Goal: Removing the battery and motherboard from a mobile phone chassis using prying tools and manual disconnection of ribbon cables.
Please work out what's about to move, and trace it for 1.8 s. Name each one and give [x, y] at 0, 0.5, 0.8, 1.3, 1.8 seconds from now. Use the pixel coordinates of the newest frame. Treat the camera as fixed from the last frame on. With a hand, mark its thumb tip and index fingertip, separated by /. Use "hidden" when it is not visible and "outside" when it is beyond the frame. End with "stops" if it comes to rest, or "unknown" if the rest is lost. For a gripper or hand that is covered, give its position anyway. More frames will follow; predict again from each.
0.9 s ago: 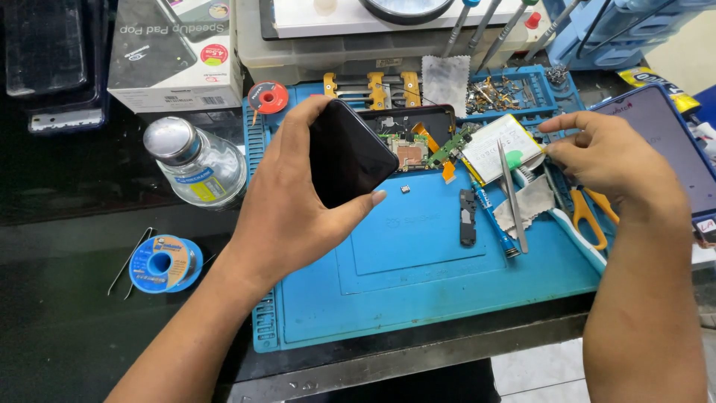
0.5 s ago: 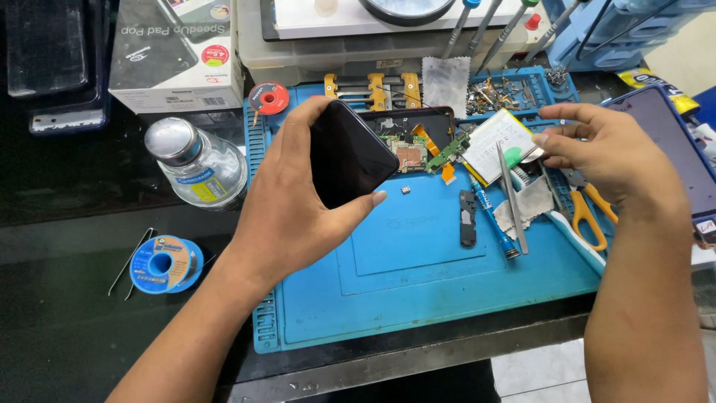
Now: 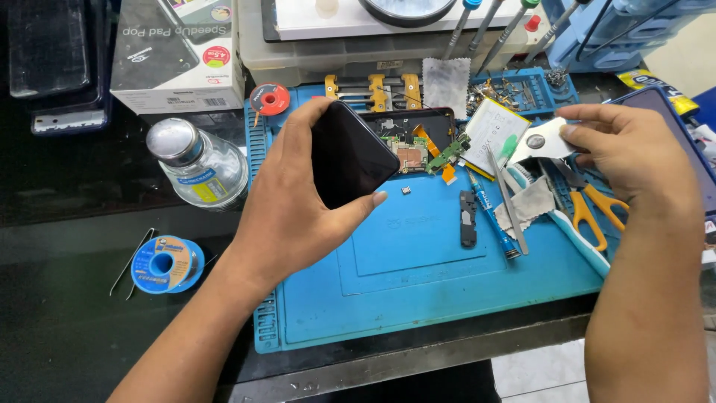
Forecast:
black phone screen assembly: [349, 154] [359, 165] [372, 175] [375, 181] [390, 193]
flat metal prying tool: [543, 141] [601, 83] [558, 57] [465, 84] [389, 81]
left hand: [379, 197]/[331, 103] [388, 207]/[345, 114] [393, 215]/[357, 120] [399, 217]/[362, 124] [409, 224]/[376, 137]
right hand: [565, 131]/[558, 119] [622, 111]/[623, 80] [576, 98]/[573, 74] [437, 139]/[443, 118] [369, 112]/[372, 105]

